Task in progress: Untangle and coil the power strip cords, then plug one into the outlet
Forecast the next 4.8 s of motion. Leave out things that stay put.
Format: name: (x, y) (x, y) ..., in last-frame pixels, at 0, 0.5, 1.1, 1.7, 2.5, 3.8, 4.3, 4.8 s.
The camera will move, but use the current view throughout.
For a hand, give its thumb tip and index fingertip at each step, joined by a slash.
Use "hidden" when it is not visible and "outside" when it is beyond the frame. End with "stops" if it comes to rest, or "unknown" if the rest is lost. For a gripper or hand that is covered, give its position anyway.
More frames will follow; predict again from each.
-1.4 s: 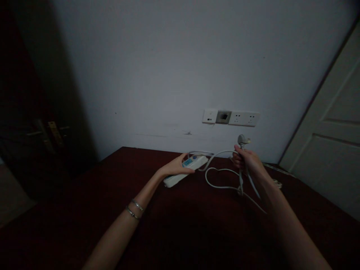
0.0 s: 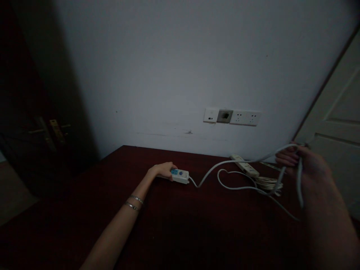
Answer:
white power strip with blue sockets and grey cord: (174, 175) (178, 176) (182, 179) (185, 183) (175, 181) stops
left hand: (173, 180)/(177, 173) (176, 183)/(182, 172) (180, 186)/(187, 174) (206, 163)/(205, 172) (136, 154)/(134, 155) (138, 155)/(125, 160) (141, 170)/(129, 175) (183, 154)/(169, 158)
right hand: (285, 148)/(296, 153) (259, 146)/(269, 150) (248, 144)/(257, 152) (222, 144)/(221, 154) (315, 133)/(332, 137) unknown

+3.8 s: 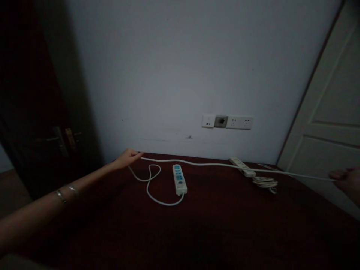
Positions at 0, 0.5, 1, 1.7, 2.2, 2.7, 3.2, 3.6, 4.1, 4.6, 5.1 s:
left hand: (145, 157)/(134, 161) (148, 170)/(137, 174) (185, 154)/(173, 157) (203, 163)/(203, 165) (195, 168)/(190, 176) (183, 169)/(171, 172) (194, 200)/(181, 207) (179, 187)/(170, 203) (176, 208)/(162, 212) (172, 185)/(164, 204) (180, 158)/(176, 159)

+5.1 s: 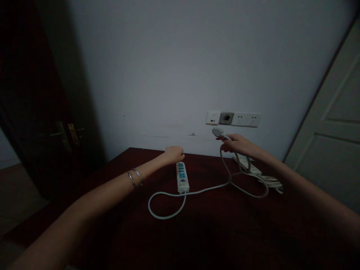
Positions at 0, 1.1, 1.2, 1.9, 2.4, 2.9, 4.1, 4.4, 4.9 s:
white power strip with blue sockets and grey cord: (182, 177) (183, 176) (183, 175) (184, 176) (185, 170) (185, 169) (187, 173) (188, 174) (185, 169)
left hand: (184, 156)/(180, 157) (218, 161)/(219, 157) (218, 163)/(219, 154) (199, 143)/(202, 151) (187, 132)/(191, 140) (187, 133)/(190, 141) (208, 156)/(210, 157) (202, 166)/(198, 170) (199, 183)/(199, 190)
right hand: (221, 140)/(217, 141) (229, 92)/(225, 94) (225, 96)/(223, 99) (227, 136)/(223, 137) (213, 146)/(208, 155) (210, 140)/(205, 142) (279, 130)/(280, 125) (255, 135)/(248, 129) (212, 146)/(206, 145)

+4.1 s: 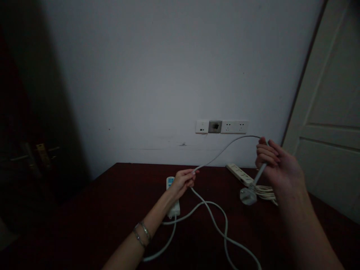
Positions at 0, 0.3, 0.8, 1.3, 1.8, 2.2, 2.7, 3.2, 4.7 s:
left hand: (197, 175)/(199, 174) (189, 189)/(184, 194) (185, 213)/(185, 223) (194, 180)/(194, 182) (193, 167)/(188, 164) (189, 161)/(192, 169) (180, 153)/(183, 158) (185, 157)/(187, 156) (184, 159)/(186, 162)
right hand: (266, 144)/(266, 139) (242, 149)/(235, 142) (198, 164)/(192, 163) (196, 169)/(188, 169) (195, 166)/(195, 176) (198, 164)/(193, 168) (200, 162)/(195, 170) (199, 162)/(195, 167) (199, 166)/(194, 179)

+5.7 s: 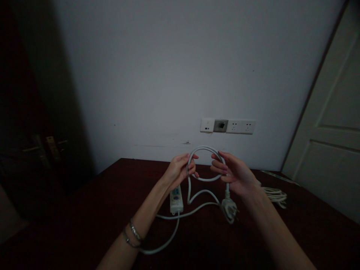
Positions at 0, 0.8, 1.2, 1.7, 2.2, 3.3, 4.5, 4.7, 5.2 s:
left hand: (192, 155)/(198, 158) (196, 160)/(197, 170) (191, 155)/(190, 165) (189, 154)/(191, 160) (189, 157)/(195, 163) (195, 160)/(198, 166) stops
right hand: (218, 154)/(213, 158) (202, 164)/(198, 172) (203, 163)/(200, 174) (204, 163)/(203, 171) (206, 160)/(205, 166) (208, 159)/(206, 170) (207, 160)/(202, 170) (208, 159)/(203, 170) (208, 156)/(203, 170)

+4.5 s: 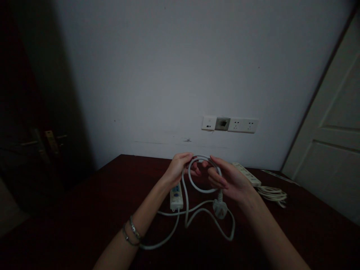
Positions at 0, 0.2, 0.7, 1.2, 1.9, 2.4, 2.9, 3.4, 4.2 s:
left hand: (196, 155)/(197, 162) (197, 156)/(197, 164) (196, 156)/(199, 163) (196, 156)/(197, 162) (188, 149)/(189, 154) (178, 142)/(181, 145) (190, 150)/(191, 156) (199, 160)/(204, 164) (181, 141)/(183, 146)
right hand: (209, 158)/(205, 168) (210, 156)/(206, 168) (211, 154)/(205, 167) (216, 151)/(201, 165) (213, 152)/(211, 172) (203, 166)/(204, 189) (216, 164)/(222, 181) (225, 161)/(222, 164) (212, 203)/(190, 198)

